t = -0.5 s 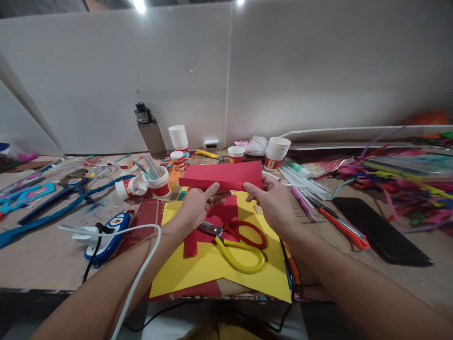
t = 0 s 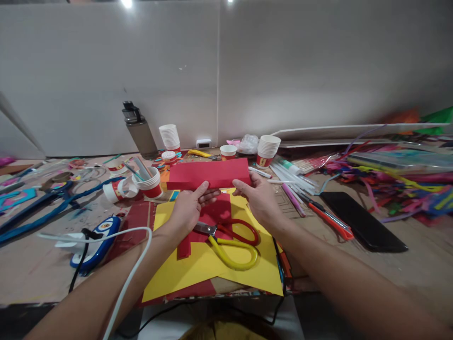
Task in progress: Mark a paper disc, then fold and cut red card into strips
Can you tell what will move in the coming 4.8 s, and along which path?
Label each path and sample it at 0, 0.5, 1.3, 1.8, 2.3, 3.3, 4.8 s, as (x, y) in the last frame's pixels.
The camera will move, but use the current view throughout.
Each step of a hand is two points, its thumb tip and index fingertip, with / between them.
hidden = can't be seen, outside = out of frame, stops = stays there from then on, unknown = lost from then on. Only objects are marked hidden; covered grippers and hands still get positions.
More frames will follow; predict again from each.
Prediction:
wide creased red card strip: (210, 174) (211, 175) (211, 176) (212, 177) (200, 176) (194, 177) (195, 177)
right hand: (233, 181)/(235, 174) (215, 188)/(217, 184) (217, 189)/(219, 192) (217, 187)/(221, 189) (227, 178)/(231, 174) (231, 178)/(234, 183) (231, 179)/(234, 184)

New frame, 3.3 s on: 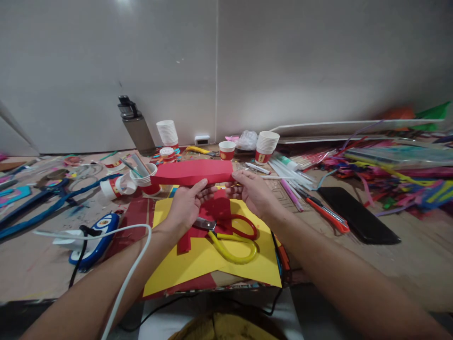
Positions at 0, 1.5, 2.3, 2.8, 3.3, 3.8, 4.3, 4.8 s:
wide creased red card strip: (193, 173) (194, 173) (207, 168) (213, 165) (216, 167) (216, 169) (217, 163) (217, 163)
left hand: (208, 179)/(209, 182) (208, 181)/(208, 183) (208, 177)/(202, 172) (189, 167)/(186, 163) (193, 169)/(194, 169) (196, 173)/(194, 171) (199, 172)/(195, 168) (198, 172)/(188, 161)
right hand: (230, 173)/(233, 178) (230, 175)/(234, 180) (230, 175)/(232, 178) (237, 170)/(241, 173) (239, 169)/(242, 173) (237, 170)/(240, 171) (238, 170)/(243, 169) (240, 169)/(253, 158)

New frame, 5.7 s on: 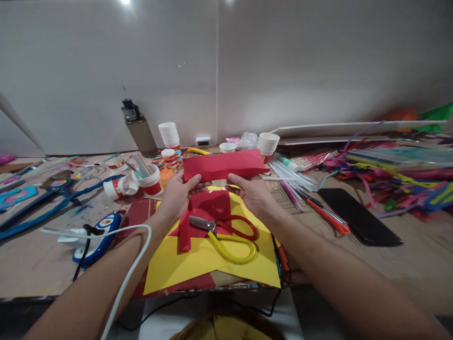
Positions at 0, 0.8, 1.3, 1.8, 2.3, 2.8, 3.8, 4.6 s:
wide creased red card strip: (224, 165) (226, 164) (216, 171) (214, 172) (212, 171) (204, 174) (198, 173) (213, 168)
left hand: (203, 175)/(200, 171) (204, 175)/(201, 169) (214, 183)/(212, 183) (211, 183)/(210, 184) (210, 182)/(210, 183) (210, 182)/(209, 183) (208, 180)/(204, 181) (201, 174)/(199, 179)
right hand: (229, 175)/(234, 171) (230, 173)/(235, 173) (221, 179)/(227, 178) stops

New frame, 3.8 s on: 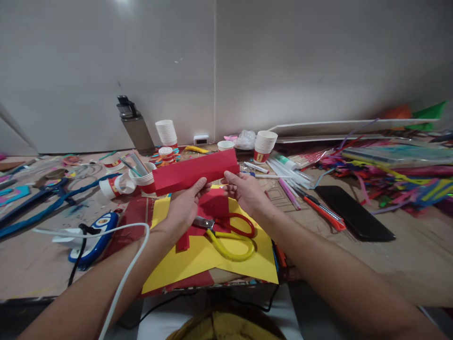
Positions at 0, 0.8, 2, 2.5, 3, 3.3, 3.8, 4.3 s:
wide creased red card strip: (196, 171) (211, 166) (209, 170) (194, 165) (197, 167) (197, 167) (203, 170) (202, 164)
left hand: (206, 178)/(203, 179) (199, 172)/(197, 177) (211, 178)/(209, 183) (196, 173)/(194, 175) (201, 174)/(199, 181) (202, 175)/(199, 180) (204, 177)/(201, 178) (201, 174)/(194, 175)
right hand: (223, 172)/(225, 176) (225, 172)/(226, 178) (214, 181)/(217, 188) (234, 169)/(234, 174) (222, 174)/(221, 177) (224, 173)/(226, 178) (224, 178)/(225, 176) (219, 181)/(219, 182)

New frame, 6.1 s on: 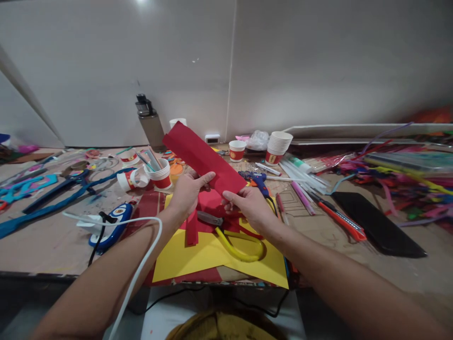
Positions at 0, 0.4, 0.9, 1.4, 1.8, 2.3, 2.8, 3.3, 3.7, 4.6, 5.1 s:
wide creased red card strip: (205, 159) (209, 161) (208, 159) (210, 161) (213, 169) (211, 171) (206, 157) (182, 149) (174, 145) (181, 147) (188, 152)
scissors with red and yellow handles: (230, 231) (230, 231) (230, 231) (230, 231) (230, 231) (230, 231) (230, 231) (230, 230) (240, 236) (247, 219) (251, 201)
left hand: (216, 172)/(211, 174) (223, 181)/(218, 180) (221, 180)/(216, 177) (222, 179)/(216, 179) (196, 158)/(191, 162) (169, 144)/(174, 151) (218, 175)/(213, 180) (199, 165)/(194, 165) (191, 160)/(186, 160) (192, 162)/(188, 163) (194, 163)/(190, 163)
right hand: (222, 191)/(224, 201) (224, 189)/(223, 189) (221, 193)/(224, 196) (223, 189)/(222, 192) (221, 196)/(224, 202) (221, 196)/(223, 202) (225, 191)/(224, 201) (240, 239)/(231, 225) (257, 239)/(239, 220) (236, 219)/(229, 201) (238, 202)/(240, 203)

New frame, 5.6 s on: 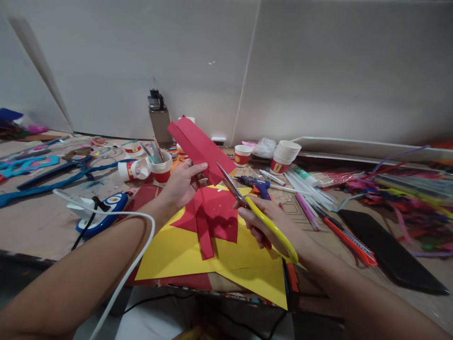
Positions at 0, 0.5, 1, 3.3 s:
left hand: (208, 165)/(206, 162) (208, 165)/(206, 162) (208, 165)/(207, 163) (213, 169)/(211, 170)

